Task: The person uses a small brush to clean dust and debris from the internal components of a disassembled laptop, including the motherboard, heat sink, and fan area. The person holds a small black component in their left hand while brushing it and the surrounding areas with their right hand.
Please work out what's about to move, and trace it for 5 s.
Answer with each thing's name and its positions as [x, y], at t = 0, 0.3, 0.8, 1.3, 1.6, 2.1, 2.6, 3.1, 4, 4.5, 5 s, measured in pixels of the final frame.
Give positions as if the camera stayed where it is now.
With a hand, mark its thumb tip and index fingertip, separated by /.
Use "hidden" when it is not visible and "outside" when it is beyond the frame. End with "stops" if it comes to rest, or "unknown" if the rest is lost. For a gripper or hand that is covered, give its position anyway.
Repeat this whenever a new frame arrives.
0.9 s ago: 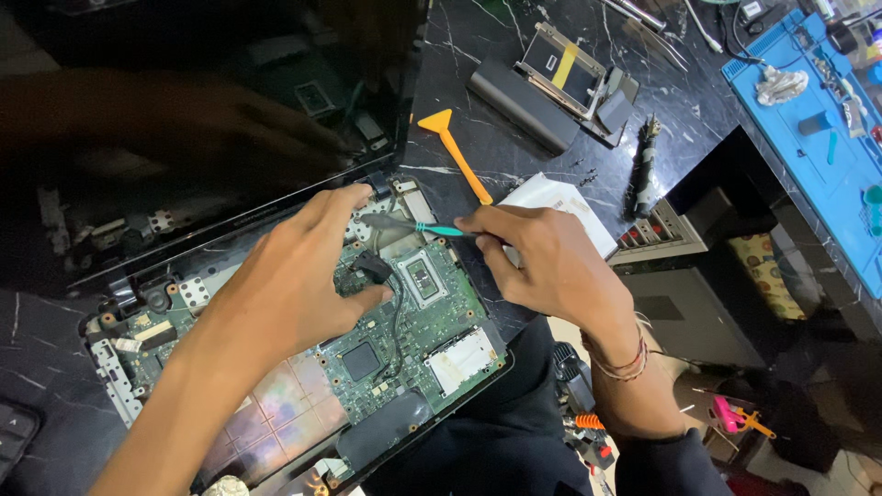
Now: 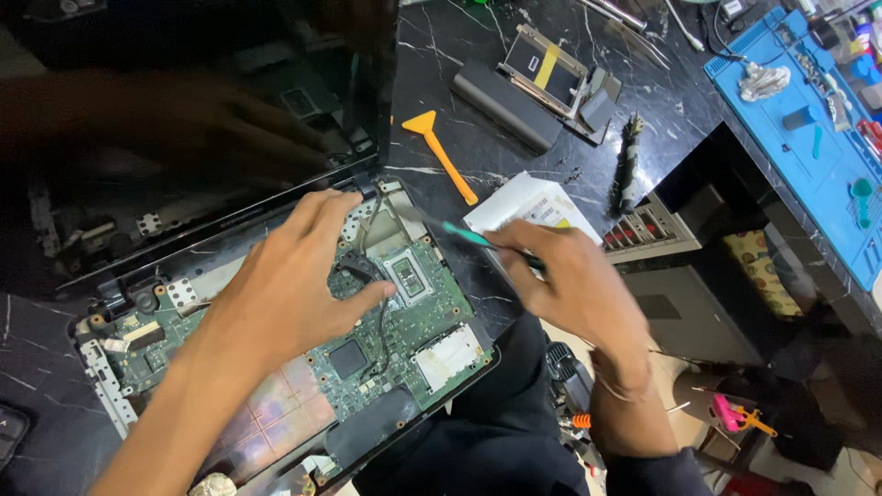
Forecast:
teal and black toothbrush: [471, 237] [466, 227] [486, 210] [426, 211] [437, 242] [429, 261] [429, 254] [437, 249] [444, 258] stops
left hand: [389, 287]/[357, 200] [388, 284]/[358, 201] [381, 287]/[357, 205] [383, 287]/[363, 219] [384, 286]/[362, 221] [387, 283]/[360, 229] stops
right hand: [507, 258]/[485, 247] [498, 248]/[484, 250] [535, 227]/[501, 214] [464, 214]/[481, 224] [465, 276]/[458, 231] [434, 295]/[452, 261] [431, 275]/[454, 260] [454, 284]/[452, 267] [444, 283]/[467, 284] [451, 286]/[477, 295] [451, 290]/[462, 283]

